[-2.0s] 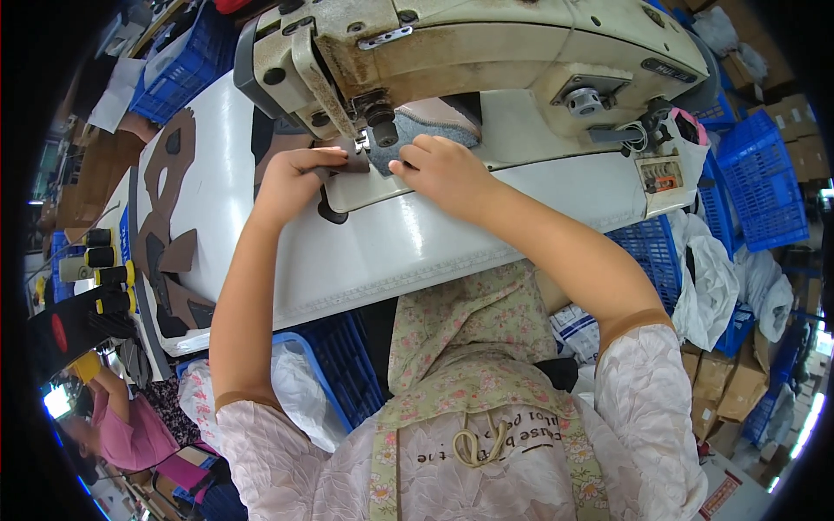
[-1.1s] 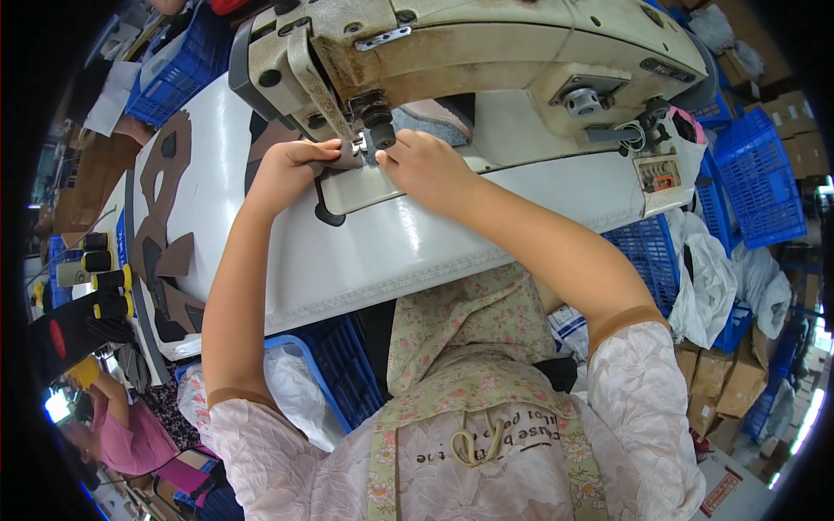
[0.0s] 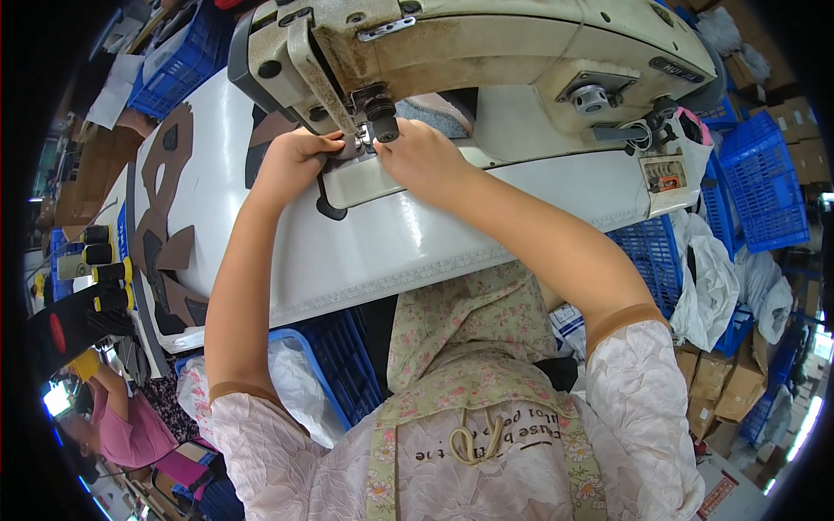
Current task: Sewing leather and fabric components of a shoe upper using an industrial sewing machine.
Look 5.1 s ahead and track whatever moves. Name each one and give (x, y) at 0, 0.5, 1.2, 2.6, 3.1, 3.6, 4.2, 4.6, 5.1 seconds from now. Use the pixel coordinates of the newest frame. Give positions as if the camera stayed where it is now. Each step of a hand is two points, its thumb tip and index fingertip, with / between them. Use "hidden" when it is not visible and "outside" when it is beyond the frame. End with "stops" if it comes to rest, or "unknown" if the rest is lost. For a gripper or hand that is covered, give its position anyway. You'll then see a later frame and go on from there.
brown leather shoe upper with black panels: (319, 133) (310, 132) (290, 127) (283, 125) (280, 124) (279, 123) (262, 139) (259, 149) (259, 147)
left hand: (314, 161)/(340, 143) (314, 156)/(335, 136) (318, 149)/(335, 130) (318, 151)/(338, 130) (317, 150)/(336, 129) (325, 144)/(344, 127) (308, 153)/(327, 134) (298, 154)/(312, 139) (293, 160)/(314, 138)
right hand: (382, 155)/(392, 151) (377, 151)/(384, 141) (381, 141)/(385, 137) (381, 138)/(389, 139) (385, 139)/(388, 134) (718, 50)/(720, 54) (695, 92)/(684, 103) (671, 129)/(669, 121) (676, 175)/(676, 166)

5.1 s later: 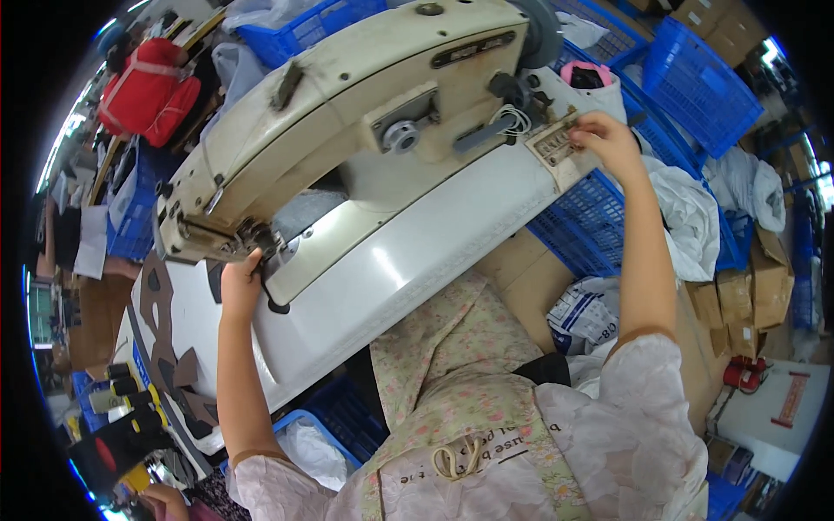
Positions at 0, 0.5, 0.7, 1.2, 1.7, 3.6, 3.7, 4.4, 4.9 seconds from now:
brown leather shoe upper with black panels: (222, 271) (230, 276) (222, 283) (218, 278) (211, 287) (205, 340) (208, 327) (150, 317) (241, 465)
dark gray fabric lining piece: hidden hidden hidden hidden hidden hidden hidden (634, 39) (259, 366)
orange thread snips: (571, 143) (270, 308) (226, 300) (291, 310) (278, 300) (564, 153) stops
left hand: (251, 272)/(260, 249) (289, 258)/(284, 245) (281, 263)/(273, 248) (270, 277)/(258, 252) (249, 306)/(238, 279) (229, 327)/(222, 295) (234, 318)/(228, 286) (105, 346)/(107, 342) outside/(141, 486)
right hand: (575, 137)/(574, 127) (263, 321)/(251, 256) (222, 313)/(230, 228) (288, 324)/(277, 277) (263, 273)/(261, 287) (489, 50)/(496, 43) (504, 48)/(516, 39) (618, 79)/(621, 53) (326, 402)/(296, 392)

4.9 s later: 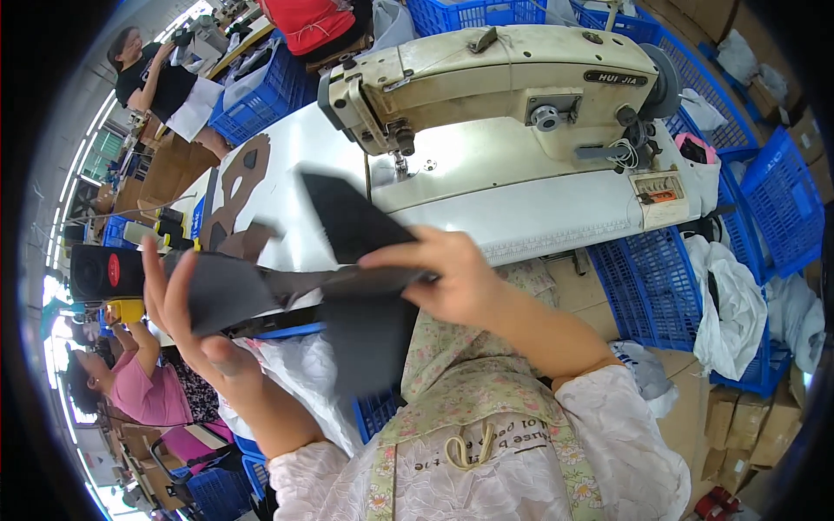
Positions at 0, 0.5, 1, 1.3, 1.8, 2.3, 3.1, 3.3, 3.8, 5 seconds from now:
brown leather shoe upper with black panels: (287, 287) (371, 298) (381, 303) (390, 293) (404, 284) (405, 286) (405, 288) (405, 287) (412, 279) (417, 270)
dark gray fabric lining piece: (354, 224) (442, 229) (414, 241) (410, 232) (390, 226) (400, 214) (402, 208) (402, 206) (400, 201) (402, 197)
left hand: (170, 321)/(162, 252) (401, 221)/(371, 227) (402, 221)/(383, 220) (401, 209)/(384, 204) (387, 195)/(380, 193) (400, 220)/(401, 194) (401, 224)/(399, 194) (401, 225)/(398, 196) (401, 218)/(397, 189) (401, 209)/(397, 181)
right hand: (391, 286)/(373, 261) (457, 271)/(448, 266) (436, 220)/(440, 188) (434, 216)/(435, 202) (428, 218)/(432, 205) (424, 229)/(426, 202) (421, 231)/(424, 203) (421, 231)/(425, 203) (422, 220)/(421, 193) (422, 209)/(420, 185)

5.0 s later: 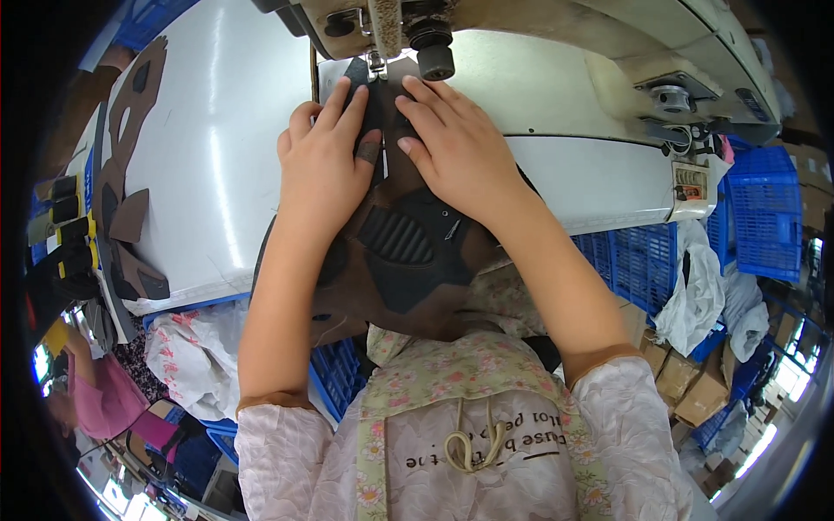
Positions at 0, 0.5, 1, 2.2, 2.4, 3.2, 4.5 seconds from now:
brown leather shoe upper with black panels: (395, 238) (394, 237) (395, 237) (393, 234) (394, 234) (397, 219) (389, 182)
dark gray fabric lining piece: (370, 117) (359, 102) (357, 96) (361, 127) (362, 125) (360, 108) (346, 79)
left hand: (367, 137)/(364, 90) (362, 136)/(376, 95) (364, 137)/(374, 95) (315, 182)/(375, 114) (327, 175)/(379, 115) (339, 152)/(380, 105) (330, 129)/(349, 111)

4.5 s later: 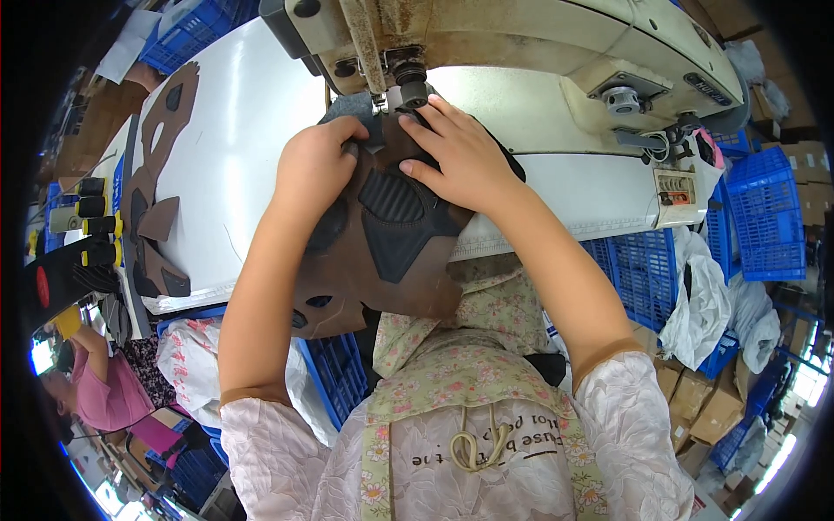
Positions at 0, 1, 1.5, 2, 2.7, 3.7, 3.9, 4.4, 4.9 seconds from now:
brown leather shoe upper with black panels: (391, 202) (388, 193) (387, 175) (385, 170) (382, 171) (374, 153) (379, 154) (447, 160) (448, 137)
dark gray fabric lining piece: (354, 113) (347, 111) (347, 104) (338, 105) (336, 104) (341, 101) (341, 104) (340, 114) (361, 126)
left hand: (341, 155)/(358, 140) (343, 156)/(361, 136) (345, 139)/(362, 121) (346, 136)/(365, 120) (343, 139)/(360, 123) (332, 129)/(344, 105) (302, 164)/(287, 129) (388, 219)/(369, 181) (323, 146)/(368, 119)
right hand: (405, 167)/(408, 121) (403, 161)/(399, 126) (399, 144)/(408, 107) (399, 161)/(384, 138) (395, 156)/(383, 132) (388, 143)/(390, 113) (399, 142)/(397, 115) (418, 125)/(414, 80) (351, 186)/(365, 166)

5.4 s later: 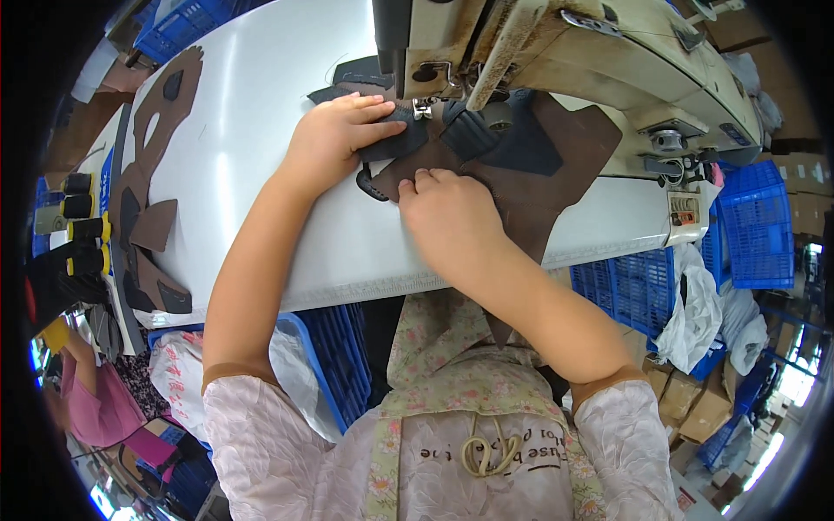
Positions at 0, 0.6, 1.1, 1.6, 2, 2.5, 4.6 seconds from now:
brown leather shoe upper with black panels: (476, 150) (477, 148) (477, 149) (475, 151) (472, 147) (471, 144) (458, 144)
dark gray fabric lining piece: (395, 137) (392, 138) (390, 138) (388, 135) (386, 127) (378, 119) (402, 140)
left hand: (348, 142)/(399, 121) (351, 136)/(396, 122) (351, 134)/(393, 119) (351, 131)/(391, 116) (343, 125)/(390, 110) (357, 116)/(390, 102) (369, 164)/(396, 123)
right hand: (417, 205)/(421, 197) (421, 208)/(420, 200) (416, 205)/(421, 202) (417, 208)/(409, 185) (403, 196)/(407, 196) (396, 185)/(401, 180) (537, 109)/(531, 91)

